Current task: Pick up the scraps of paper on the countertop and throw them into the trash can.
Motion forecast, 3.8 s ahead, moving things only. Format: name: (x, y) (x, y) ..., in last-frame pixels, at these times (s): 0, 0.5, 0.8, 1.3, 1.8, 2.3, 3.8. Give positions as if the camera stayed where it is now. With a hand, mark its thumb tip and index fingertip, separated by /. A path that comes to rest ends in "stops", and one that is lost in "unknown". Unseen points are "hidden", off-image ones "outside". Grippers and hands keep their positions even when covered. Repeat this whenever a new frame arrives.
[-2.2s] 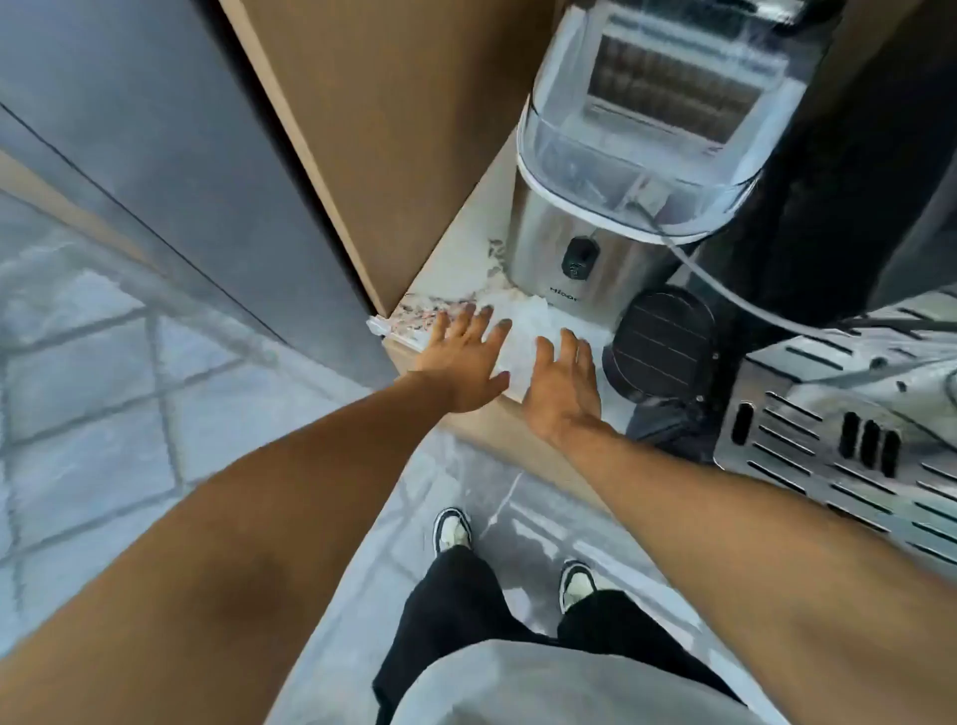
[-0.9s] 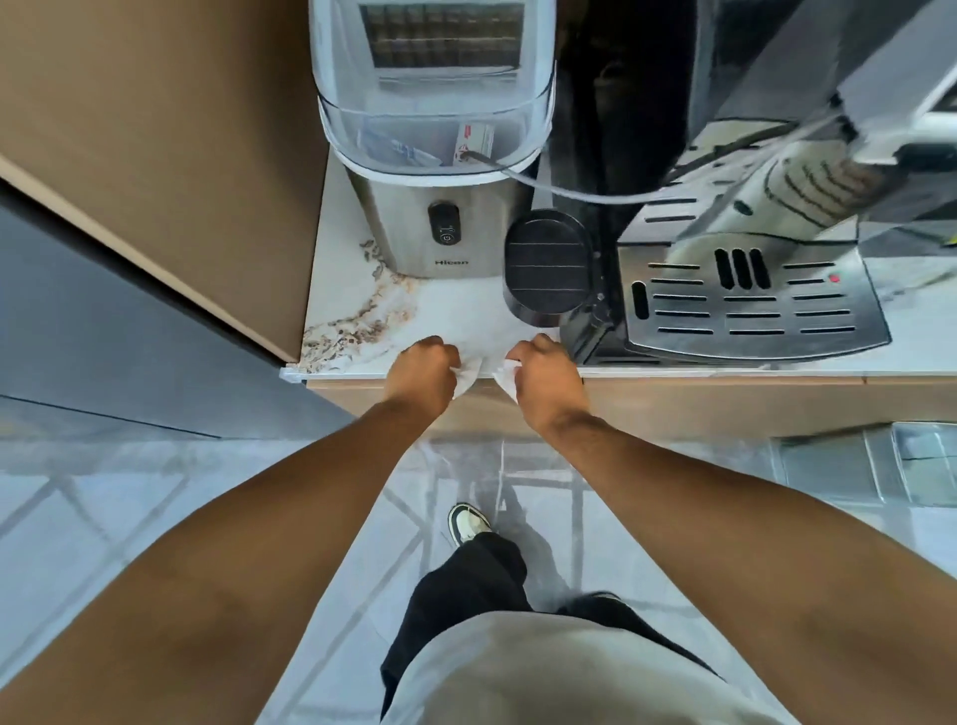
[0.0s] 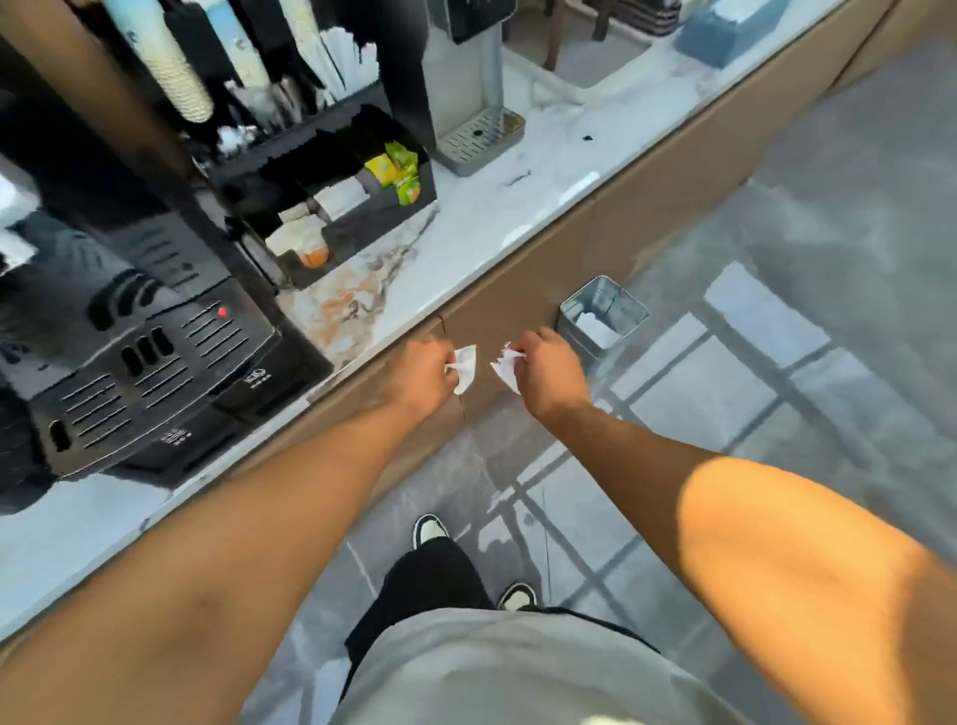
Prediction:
white paper scrap: (464, 368) (546, 238) (560, 189) (596, 152) (617, 198) (620, 259) hidden
white paper scrap: (507, 369) (584, 255) (597, 185) (631, 154) (666, 186) (662, 232) hidden
left hand: (444, 372)/(448, 370) (532, 232)/(532, 233) (549, 181)/(547, 183) (592, 152)/(586, 156) (613, 199)/(606, 204) (617, 263)/(614, 264) (604, 298)/(596, 303)
right hand: (532, 360)/(524, 352) (607, 248)/(597, 245) (619, 183)/(608, 182) (645, 149)/(635, 153) (666, 184)/(660, 189) (663, 236)/(666, 238) (620, 280)/(615, 277)

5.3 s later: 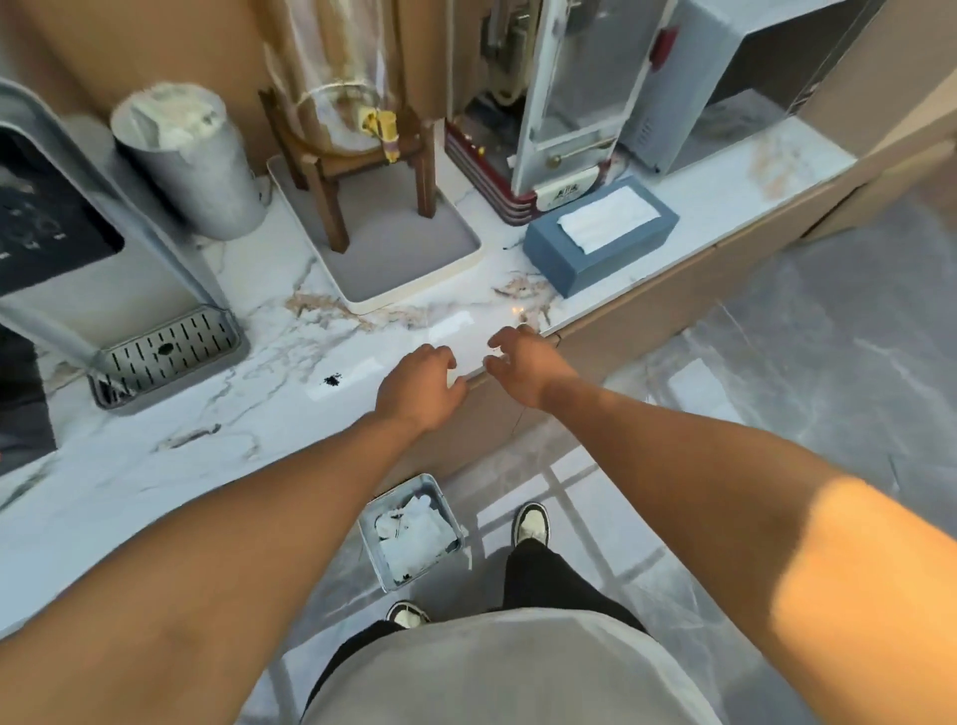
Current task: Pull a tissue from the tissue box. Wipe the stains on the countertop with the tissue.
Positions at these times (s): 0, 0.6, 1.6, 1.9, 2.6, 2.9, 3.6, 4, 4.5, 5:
white tissue sheet: (607, 218) (607, 218) (592, 227) (551, 229) (338, 330) (292, 358) (311, 362) (302, 367) (296, 369) (319, 361)
left hand: (467, 369)/(455, 359) (602, 226)/(586, 206) (570, 231)/(563, 245) (525, 235)/(519, 248) (273, 369)/(282, 364) (228, 395)/(242, 390) (258, 406)/(263, 395) (246, 409)/(241, 384) (241, 417)/(226, 395) (250, 411)/(233, 387)
right hand: (493, 352)/(497, 337) (640, 205)/(639, 195) (628, 205)/(622, 208) (592, 204)/(581, 206) (372, 301)/(361, 297) (328, 325)/(319, 326) (350, 343)/(353, 344) (333, 335)/(336, 337) (314, 353)/(310, 348) (347, 352)/(337, 351)

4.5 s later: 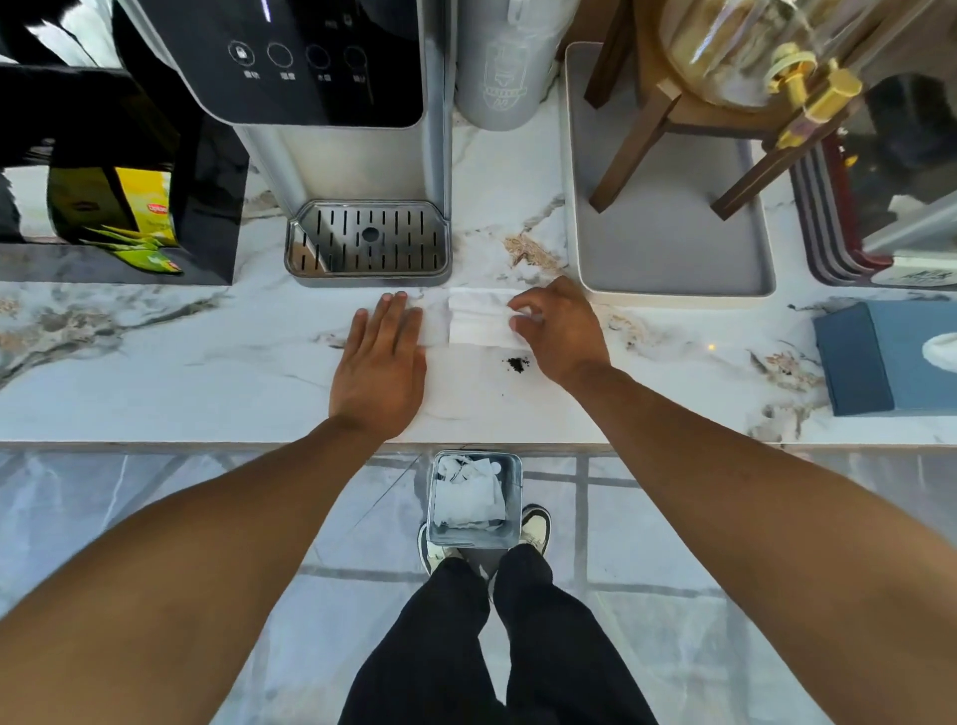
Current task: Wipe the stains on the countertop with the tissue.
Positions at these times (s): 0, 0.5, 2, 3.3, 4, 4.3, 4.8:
white tissue sheet: (484, 318) (513, 323) (483, 307) (487, 254) (499, 456) (638, 323) (478, 370)
right hand: (517, 318)/(514, 307) (554, 338)/(541, 328) (521, 304)/(508, 298) (530, 263)/(516, 246) (541, 442)/(515, 434) (663, 349)/(651, 327) (520, 374)/(503, 363)

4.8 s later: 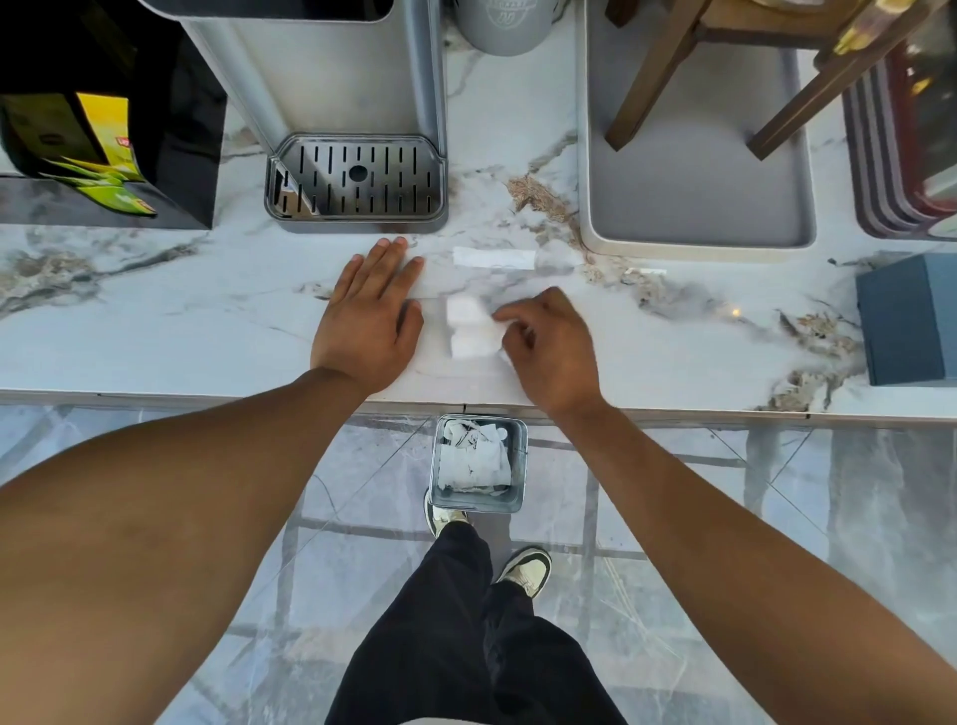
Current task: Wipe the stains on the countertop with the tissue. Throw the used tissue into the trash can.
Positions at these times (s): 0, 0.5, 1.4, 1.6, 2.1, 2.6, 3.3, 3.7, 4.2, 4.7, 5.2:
white tissue sheet: (474, 326) (507, 285) (450, 416) (464, 545) (468, 401) (464, 327) (502, 326) (502, 328) (505, 405) (489, 477) (480, 462)
left hand: (408, 301)/(408, 255) (409, 299)/(408, 256) (409, 301)/(408, 257) (409, 300)/(408, 257) (410, 300)/(408, 257) (407, 299)/(409, 262) (433, 324)/(438, 308) (436, 328)/(440, 319) (427, 413)/(433, 404) (433, 488)/(437, 482) (439, 462)/(442, 464)
right hand: (519, 330)/(502, 319) (534, 271)/(512, 259) (507, 409)/(466, 390) (509, 521)/(484, 509) (521, 390)/(501, 378) (516, 326)/(501, 311) (575, 346)/(573, 328) (579, 342)/(567, 333) (589, 417)/(570, 400) (557, 482)/(542, 479) (517, 462)/(508, 459)

